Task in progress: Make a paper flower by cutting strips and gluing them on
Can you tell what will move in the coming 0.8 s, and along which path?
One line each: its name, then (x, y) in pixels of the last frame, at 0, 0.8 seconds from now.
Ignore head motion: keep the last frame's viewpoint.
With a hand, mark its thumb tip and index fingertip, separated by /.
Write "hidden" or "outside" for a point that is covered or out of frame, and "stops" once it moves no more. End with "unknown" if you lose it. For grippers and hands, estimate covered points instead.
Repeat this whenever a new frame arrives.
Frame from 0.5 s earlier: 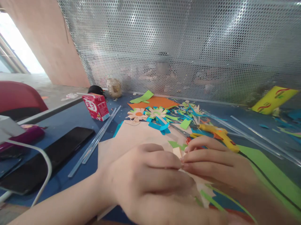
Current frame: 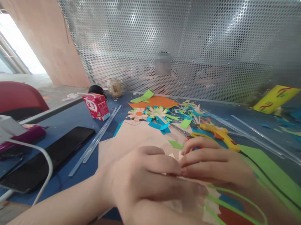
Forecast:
peach paper flower with blue center and green loops: (192, 194) (191, 186)
left hand: (183, 208)/(202, 189) (195, 209)/(202, 203)

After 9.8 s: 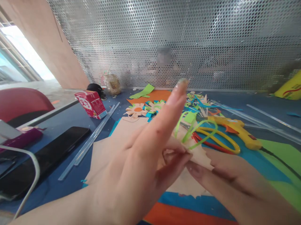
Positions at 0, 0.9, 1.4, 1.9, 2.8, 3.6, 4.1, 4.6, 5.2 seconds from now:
peach paper flower with blue center and green loops: (188, 164) (188, 165) (188, 167) (189, 144) (190, 119) (149, 114) (152, 128) (153, 132) (151, 134)
right hand: (187, 163)/(196, 186) (188, 174)/(170, 166) (187, 169)/(196, 197) unknown

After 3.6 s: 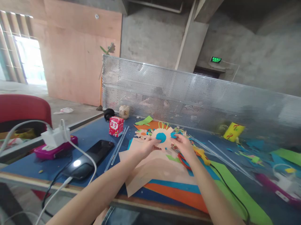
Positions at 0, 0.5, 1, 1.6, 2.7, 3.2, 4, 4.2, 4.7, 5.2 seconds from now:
peach paper flower with blue center and green loops: (161, 137) (160, 146) (161, 148) (159, 149) (160, 149) (177, 136) (183, 134) (179, 135) (175, 136) (171, 140)
peach paper strip: hidden hidden hidden hidden hidden hidden hidden hidden (155, 125) (145, 131)
left hand: (162, 140)/(161, 141) (155, 132)/(156, 129) (159, 137)/(158, 131) (160, 139)/(158, 132) (160, 139)/(156, 129) (151, 132)/(148, 128) (162, 137)/(159, 132) (162, 138)/(159, 135) (155, 125)/(154, 124) (151, 131)/(146, 130)
right hand: (171, 137)/(172, 136) (170, 143)/(170, 144) (170, 145)/(171, 146) (169, 146)/(170, 147) (169, 146)/(171, 147) (185, 139)/(186, 140) (190, 138)/(190, 139) (188, 138)/(187, 139) (184, 139)/(184, 140) (180, 142)/(182, 142)

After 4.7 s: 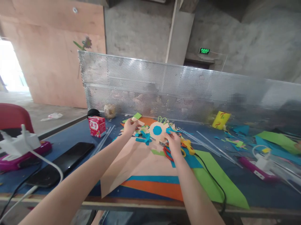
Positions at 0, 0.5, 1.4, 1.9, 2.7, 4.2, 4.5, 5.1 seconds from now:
yellow hot glue gun: (187, 145) (187, 145) (187, 145) (183, 142) (188, 126) (176, 130) (177, 130) (197, 128)
peach paper flower with blue center and green loops: (158, 131) (154, 134) (147, 152) stops
peach paper strip: (138, 122) (127, 128) (124, 123) (135, 127) (134, 125) (144, 131) (144, 131) (172, 125)
left hand: (138, 122)/(137, 121) (133, 128)/(129, 128) (130, 124)/(127, 127) (141, 129)/(140, 129) (141, 129)/(140, 131) (149, 136)/(149, 140) (149, 137)/(149, 141) (171, 129)/(169, 130)
right hand: (166, 132)/(167, 133) (162, 136)/(164, 135) (172, 142)/(167, 138) (179, 143)/(187, 146) (184, 132)/(193, 131) (170, 138)/(178, 136) (171, 136)/(180, 135) (189, 132)/(198, 133)

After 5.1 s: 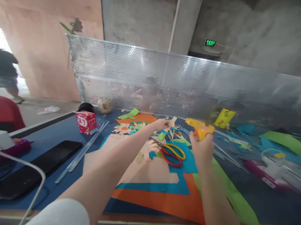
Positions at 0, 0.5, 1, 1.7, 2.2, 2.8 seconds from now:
yellow hot glue gun: (200, 128) (185, 128) (163, 139) stops
peach paper strip: (172, 123) (147, 118) (135, 133) stops
left hand: (170, 127)/(168, 129) (151, 122)/(149, 126) (139, 139)/(137, 144) (139, 137)/(138, 140) (139, 137)/(138, 141) (137, 136)/(135, 138)
right hand: (191, 132)/(201, 133) (179, 135)/(188, 134) (162, 146)/(169, 142) (163, 147)/(169, 145) (164, 145)/(170, 143) (165, 145)/(171, 142)

